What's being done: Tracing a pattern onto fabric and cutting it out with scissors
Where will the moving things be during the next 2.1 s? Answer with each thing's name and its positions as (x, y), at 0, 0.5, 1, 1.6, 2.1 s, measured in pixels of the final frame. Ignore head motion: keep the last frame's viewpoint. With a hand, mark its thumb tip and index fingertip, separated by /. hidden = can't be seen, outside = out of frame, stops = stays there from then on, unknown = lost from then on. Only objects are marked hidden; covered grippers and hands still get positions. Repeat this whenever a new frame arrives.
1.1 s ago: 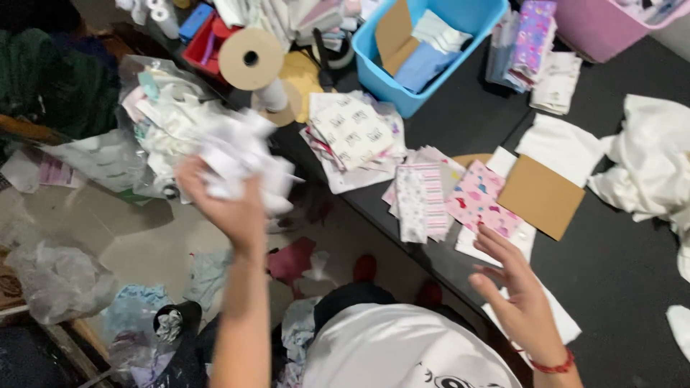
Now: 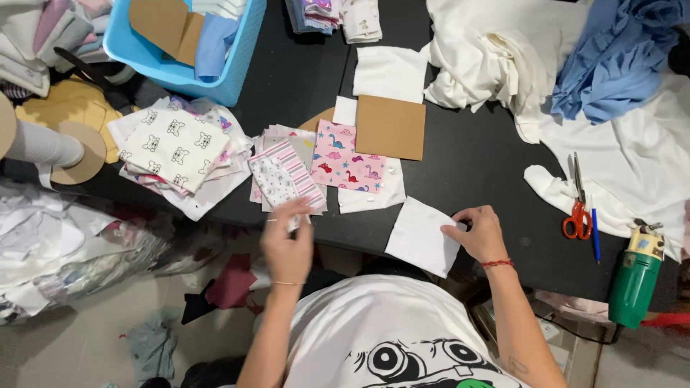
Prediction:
plain white fabric square: (425, 236) (458, 219) (454, 211) (462, 198) (462, 198)
white fabric piece with faint print: (372, 189) (372, 189) (377, 187) (419, 211) (414, 214)
left hand: (303, 220)/(310, 214) (379, 245)/(388, 235) (404, 224)/(405, 199) (427, 252)/(442, 248) (382, 239)/(390, 232)
right hand: (445, 231)/(458, 222) (488, 212)/(491, 203) (496, 193)/(496, 183) (463, 193)/(435, 204) (437, 216)/(436, 214)

